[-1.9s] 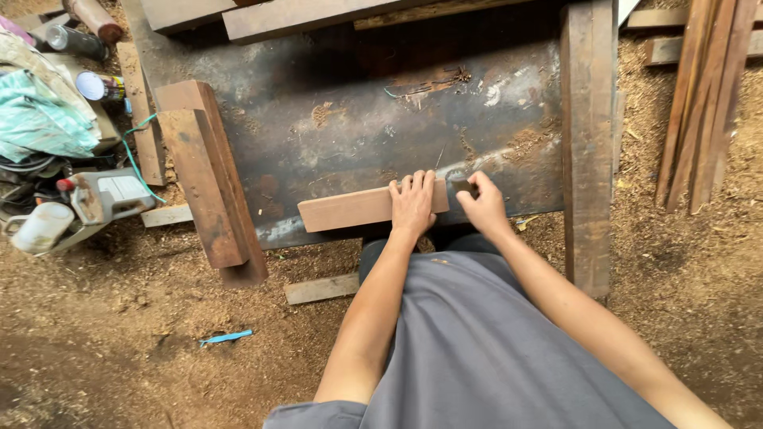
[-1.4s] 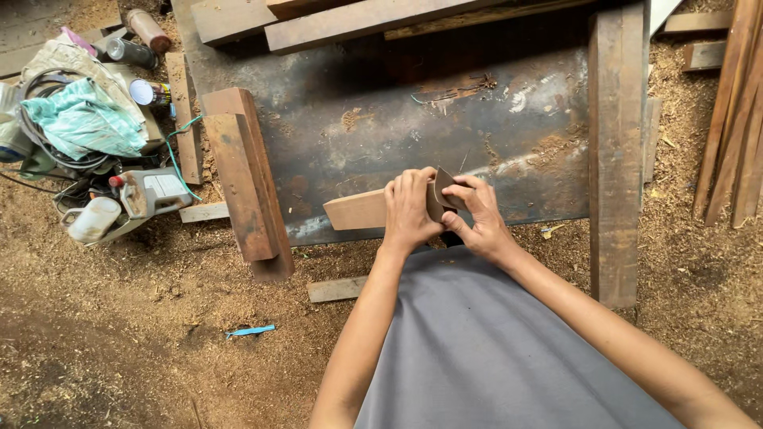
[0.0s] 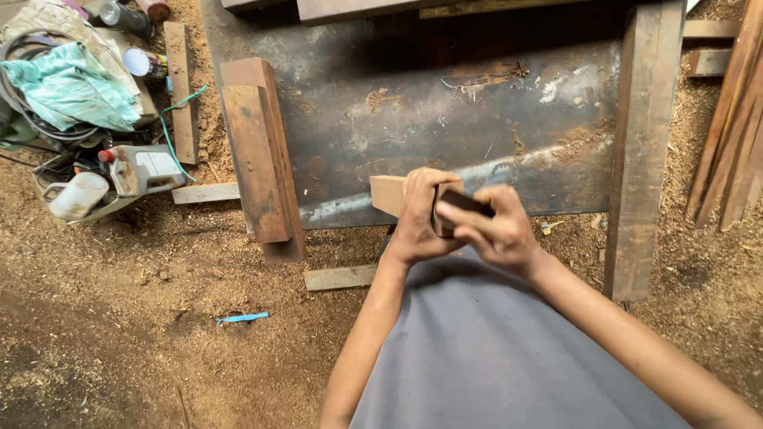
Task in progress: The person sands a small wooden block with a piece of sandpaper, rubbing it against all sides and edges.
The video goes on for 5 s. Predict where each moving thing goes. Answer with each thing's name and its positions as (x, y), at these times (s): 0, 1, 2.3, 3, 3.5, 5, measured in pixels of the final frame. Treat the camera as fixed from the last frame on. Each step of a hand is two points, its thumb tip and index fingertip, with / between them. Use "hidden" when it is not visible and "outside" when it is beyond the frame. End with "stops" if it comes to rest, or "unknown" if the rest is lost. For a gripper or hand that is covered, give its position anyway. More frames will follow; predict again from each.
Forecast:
small rectangular wooden block: (415, 201) (422, 204) (421, 177) (420, 174) (420, 196) (427, 202)
dark folded piece of sandpaper: (463, 210) (421, 225) (420, 205) (421, 200) (429, 168) (423, 231)
left hand: (475, 230)/(454, 179) (454, 247)/(427, 177) (450, 216)/(427, 163) (450, 211)/(423, 159) (444, 213)/(423, 163) (456, 232)/(448, 179)
right hand: (453, 234)/(446, 209) (421, 257)/(402, 224) (422, 239)/(398, 208) (428, 219)/(410, 187) (429, 196)/(410, 171) (431, 250)/(409, 240)

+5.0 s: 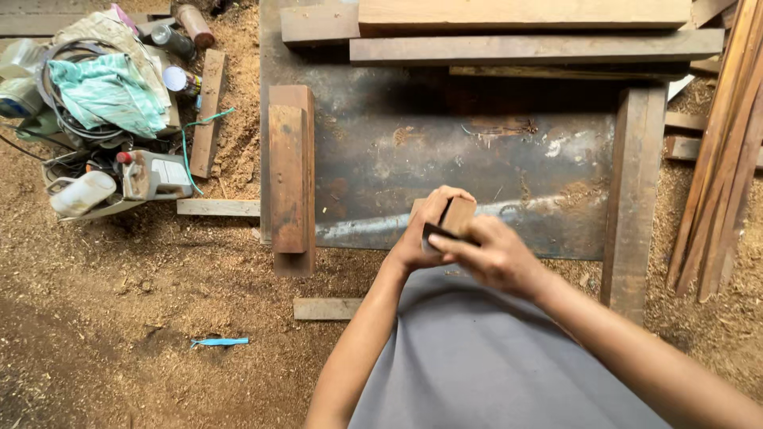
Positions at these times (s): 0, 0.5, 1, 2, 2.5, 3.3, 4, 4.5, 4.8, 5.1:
small rectangular wooden block: (446, 217) (437, 212) (444, 210) (435, 226) (427, 227) (439, 211) (447, 223) (431, 216) (446, 207) (441, 208)
dark folded piece of sandpaper: (446, 238) (459, 212) (453, 227) (447, 209) (438, 233) (462, 213) (468, 197) (449, 196) (473, 188) (472, 200)
left hand: (470, 248)/(468, 197) (474, 245)/(469, 195) (472, 244)/(468, 193) (466, 254)/(450, 198) (449, 261)/(451, 207) (476, 245)/(468, 196) (470, 247)/(462, 191) (450, 238)/(447, 182) (442, 236)/(461, 177) (450, 224)/(460, 181)
right hand: (449, 258)/(433, 244) (455, 237)/(443, 214) (448, 252)/(435, 231) (442, 232)/(433, 210) (429, 258)/(425, 223) (452, 239)/(444, 209) (459, 225)/(455, 195) (444, 219)/(443, 185) (483, 200)/(468, 174) (487, 206)/(467, 179)

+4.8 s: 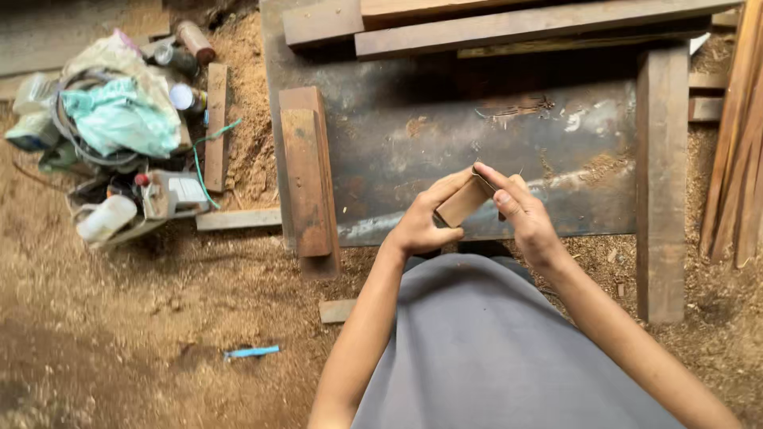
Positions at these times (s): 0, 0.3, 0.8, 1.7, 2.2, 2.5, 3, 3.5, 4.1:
dark folded piece of sandpaper: (486, 182) (487, 195) (479, 183) (482, 196) (486, 184) (490, 189) (490, 184) (498, 182) (505, 188)
left hand: (459, 233)/(472, 172) (466, 221)/(471, 177) (470, 226)/(476, 181) (491, 210)/(489, 164) (499, 225)/(457, 170) (489, 215)/(462, 178) (494, 211)/(455, 165) (494, 254)/(454, 172) (494, 216)/(479, 189)
right hand: (497, 194)/(479, 169) (503, 200)/(479, 174) (496, 193)/(475, 166) (472, 219)/(471, 184) (502, 183)/(482, 165) (498, 203)/(489, 186) (490, 200)/(481, 175) (512, 182)/(497, 147) (513, 204)/(505, 169)

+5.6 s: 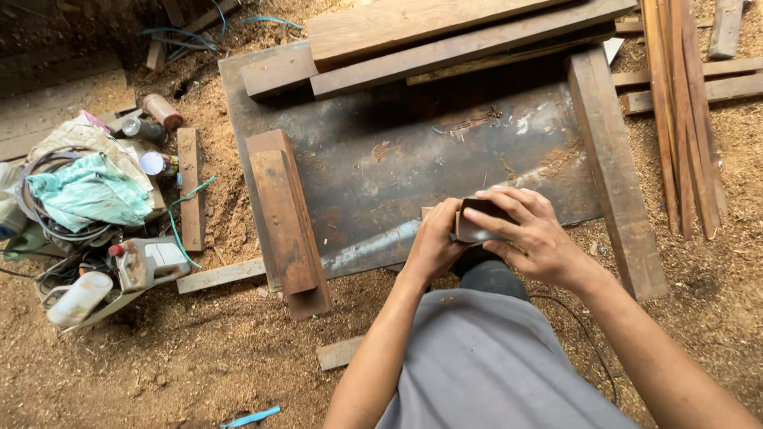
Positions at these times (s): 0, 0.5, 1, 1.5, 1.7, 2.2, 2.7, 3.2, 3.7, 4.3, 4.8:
small rectangular wooden block: (453, 222) (462, 226) (489, 224) (494, 227) (478, 231) (462, 229) (453, 224) (445, 222) (450, 223) (447, 224) (445, 227)
dark folded piece of sandpaper: (482, 220) (480, 224) (514, 220) (523, 220) (513, 221) (497, 216) (479, 207) (466, 209) stops
left hand: (480, 235)/(469, 209) (492, 239)/(478, 208) (510, 231)/(494, 206) (519, 229)/(508, 209) (504, 236)/(487, 216) (482, 231)/(466, 204) (468, 229)/(448, 205) (457, 230)/(442, 206) (446, 234)/(447, 205) stops
right hand: (486, 248)/(469, 216) (493, 251)/(462, 192) (522, 249)/(497, 188) (535, 245)/(503, 189) (524, 245)/(495, 192) (509, 242)/(475, 188) (490, 240)/(458, 184) (478, 239)/(451, 183) (475, 236)/(445, 187) (472, 238)/(445, 188) (467, 238)/(444, 188)

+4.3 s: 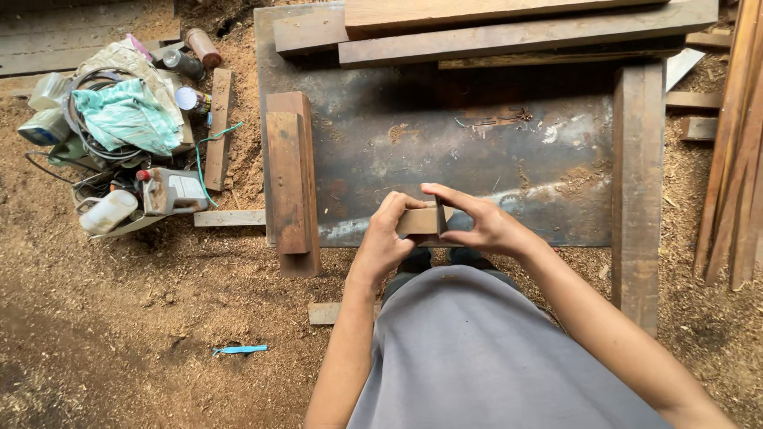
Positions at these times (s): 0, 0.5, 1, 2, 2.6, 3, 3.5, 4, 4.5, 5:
small rectangular wooden block: (418, 223) (416, 225) (427, 224) (463, 225) (464, 223) (462, 220) (472, 207) (466, 204) (456, 211) (467, 208)
dark folded piece of sandpaper: (440, 216) (440, 216) (450, 221) (493, 220) (501, 214) (500, 216) (501, 210) (489, 207) (466, 212) (500, 210)
left hand: (414, 234)/(421, 206) (416, 238)/(418, 209) (429, 236)/(429, 207) (485, 248)/(485, 213) (492, 248)/(485, 212) (490, 245)/(485, 206) (492, 224)/(485, 195) (489, 214)/(480, 186) (481, 207)/(477, 185) (483, 211)/(476, 190)
right hand: (441, 242)/(425, 186) (438, 241)/(425, 186) (451, 249)/(439, 188) (506, 242)/(481, 206) (505, 237)/(479, 201) (502, 242)/(479, 201) (503, 238)/(493, 175) (486, 229)/(487, 174) (476, 229)/(460, 184) (504, 235)/(495, 178)

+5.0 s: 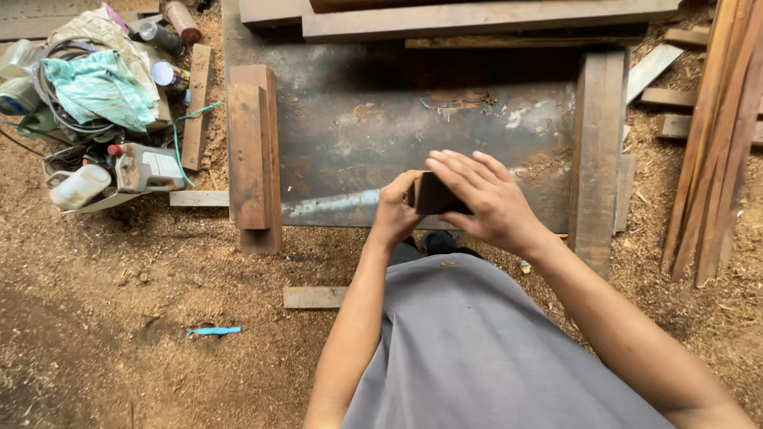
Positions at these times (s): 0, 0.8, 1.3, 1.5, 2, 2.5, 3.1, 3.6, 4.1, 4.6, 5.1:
small rectangular wooden block: (421, 194) (434, 203) (430, 194) (432, 198) (426, 194) (420, 191) (413, 204) (410, 204) (408, 205) (420, 210) (407, 210)
dark folded piece of sandpaper: (441, 194) (464, 190) (458, 176) (440, 176) (408, 196) (437, 176) (438, 186) (407, 197) (449, 193) (472, 203) (430, 212)
left hand: (436, 198)/(429, 176) (445, 215)/(438, 185) (440, 210)/(430, 180) (441, 213)/(432, 182) (441, 209)/(436, 183) (438, 207)/(425, 181) (424, 216)/(421, 190) (425, 209)/(424, 189) (435, 225)/(429, 196) (413, 216)/(418, 194) (393, 216)/(397, 204)
right hand: (447, 219)/(433, 162) (462, 203)/(458, 172) (455, 170)/(445, 176) (451, 180)/(444, 176) (426, 218)/(408, 207) (441, 196)/(434, 186) (440, 212)/(434, 197) (416, 223)/(414, 209) (443, 230)/(445, 167) (461, 227)/(459, 180) (441, 222)/(423, 190)

